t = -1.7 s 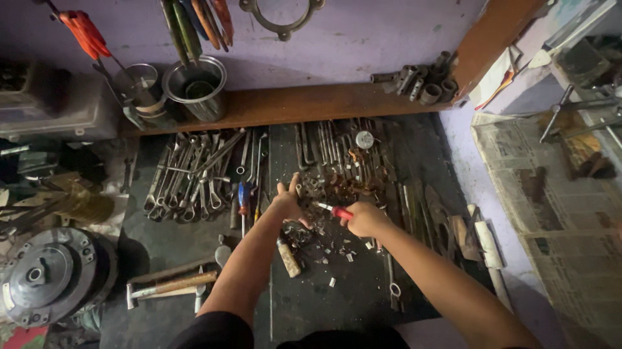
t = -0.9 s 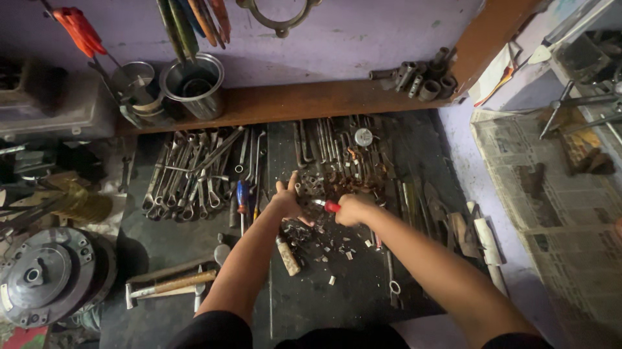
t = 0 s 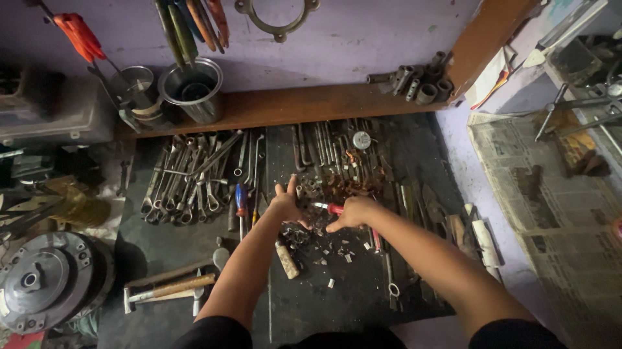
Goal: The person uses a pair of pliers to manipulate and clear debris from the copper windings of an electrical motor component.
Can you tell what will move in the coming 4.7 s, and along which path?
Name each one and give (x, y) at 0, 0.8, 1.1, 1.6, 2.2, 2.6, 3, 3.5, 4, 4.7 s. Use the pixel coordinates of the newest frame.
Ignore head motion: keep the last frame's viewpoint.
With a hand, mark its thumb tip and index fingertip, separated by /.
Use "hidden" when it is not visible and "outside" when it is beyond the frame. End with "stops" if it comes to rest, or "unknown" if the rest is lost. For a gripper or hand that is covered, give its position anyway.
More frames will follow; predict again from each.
left hand: (308, 230)/(291, 174) (310, 227)/(289, 173) (309, 228)/(291, 172) (309, 229)/(290, 174) (305, 229)/(293, 173) (307, 228)/(292, 173) (309, 228)/(289, 172) (304, 224)/(297, 184) (316, 226)/(292, 176) (315, 198)/(322, 185)
right hand: (331, 232)/(356, 223) (340, 223)/(350, 208) (342, 224)/(347, 214) (342, 216)/(347, 205) (334, 221)/(347, 220) (333, 224)/(343, 218) (338, 223)/(347, 208) (347, 211)/(349, 196) (345, 219)/(343, 212) (336, 224)/(333, 225)

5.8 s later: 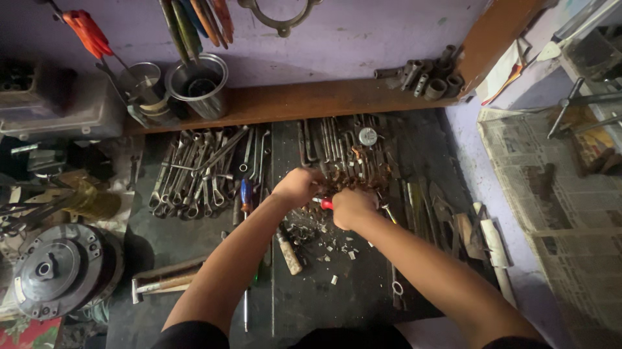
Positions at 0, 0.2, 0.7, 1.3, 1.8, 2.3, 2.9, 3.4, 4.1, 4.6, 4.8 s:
red-handled pliers: (328, 204) (329, 202) (329, 202) (329, 198) (350, 203) (336, 221) (332, 221) (333, 222) (331, 221) (331, 216) (326, 212)
motor stator with copper windings: (319, 190) (320, 190) (320, 190) (318, 194) (313, 199) (309, 204) (307, 202) (308, 204) (306, 203) (307, 200) (312, 198)
left hand: (317, 189)/(327, 182) (319, 191)/(328, 182) (321, 187)/(327, 178) (321, 193)/(326, 183) (306, 186)/(310, 177) (307, 190)/(307, 180) (308, 188)/(308, 179) (308, 193)/(307, 183) (307, 194)/(308, 183) (308, 199)/(314, 185) (313, 204)/(314, 177)
right hand: (345, 213)/(344, 209) (347, 209)/(347, 203) (345, 203)/(346, 202) (355, 203)/(349, 194) (359, 223)/(344, 218) (334, 218)/(328, 225) (332, 218)/(323, 228) (329, 219)/(324, 229) (325, 219)/(321, 226) (330, 226)/(316, 225) (330, 230)/(317, 227)

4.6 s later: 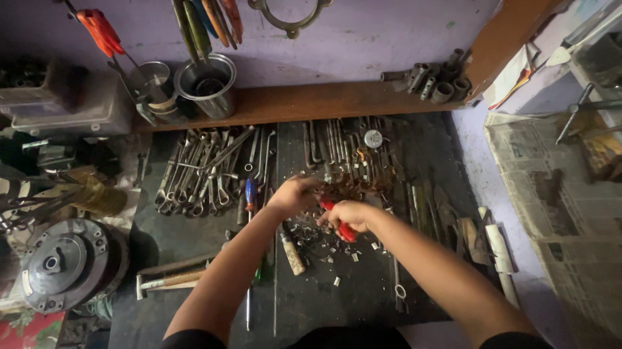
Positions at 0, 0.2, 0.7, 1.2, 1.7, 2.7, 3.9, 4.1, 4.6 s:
red-handled pliers: (337, 217) (332, 211) (334, 184) (383, 151) (358, 217) stops
left hand: (313, 200)/(320, 186) (318, 205)/(319, 178) (322, 219)/(308, 172) (313, 222)/(303, 171) (304, 232)/(319, 180) (296, 229)/(322, 192) (305, 224)/(313, 168) (302, 223)/(316, 173) (296, 225)/(320, 178)
right hand: (335, 227)/(320, 226) (335, 232)/(322, 228) (347, 216)/(345, 207) (388, 186)/(373, 170) (333, 200)/(332, 190) (320, 203)/(318, 197) (355, 190)/(361, 187) (330, 195)/(333, 190) (318, 204)/(322, 199)

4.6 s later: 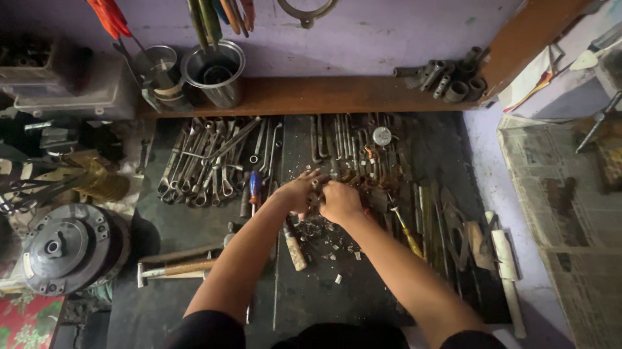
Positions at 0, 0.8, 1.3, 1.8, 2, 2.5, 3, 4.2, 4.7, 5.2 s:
left hand: (299, 220)/(327, 175) (301, 220)/(325, 175) (300, 219)/(327, 183) (302, 220)/(327, 178) (295, 219)/(320, 195) (303, 220)/(334, 194) (305, 221)/(326, 177) (304, 223)/(320, 178) stops
right hand: (324, 202)/(328, 196) (331, 193)/(338, 184) (322, 199)/(325, 192) (322, 200)/(325, 191) (321, 199)/(323, 193) (323, 197)/(325, 189) (323, 202)/(326, 197) (325, 205)/(328, 199) (346, 208)/(351, 202) (358, 192)/(370, 167)

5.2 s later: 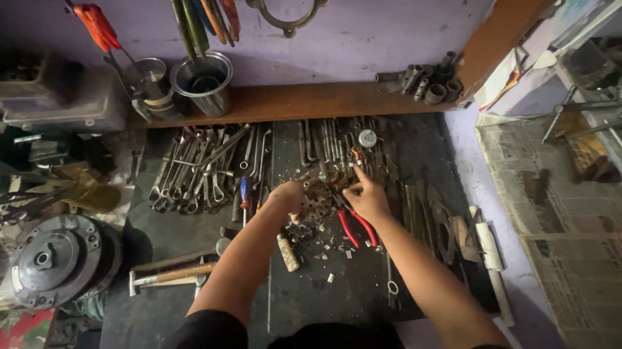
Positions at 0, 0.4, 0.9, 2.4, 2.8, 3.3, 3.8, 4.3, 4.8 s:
red-handled pliers: (353, 222) (349, 220) (350, 216) (346, 216) (341, 208) (341, 207) (339, 214) stops
left hand: (296, 224)/(305, 185) (317, 214)/(318, 167) (313, 196)/(312, 195) (318, 194)/(303, 172) (316, 192)/(302, 171) (316, 217)/(299, 170) (311, 217)/(302, 168) (319, 216)/(296, 169) (317, 217)/(300, 169)
right hand: (345, 192)/(355, 168) (343, 238)/(353, 214) (350, 225)/(357, 215) (345, 227)/(348, 224) (339, 224)/(352, 225) (351, 224)/(353, 221) (335, 233)/(352, 233) (346, 226)/(356, 215) (339, 234)/(355, 226)

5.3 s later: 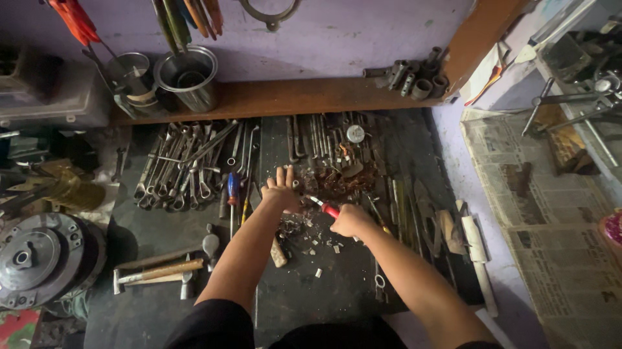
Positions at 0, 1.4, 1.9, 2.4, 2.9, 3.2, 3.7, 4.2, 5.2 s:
right hand: (333, 229)/(342, 217) (339, 217)/(335, 215) (323, 227)/(347, 227) (346, 221)/(348, 207) (341, 222)/(333, 223) (345, 222)/(337, 222) (338, 219)/(332, 219) (325, 225)/(339, 202) (323, 228)/(343, 228)

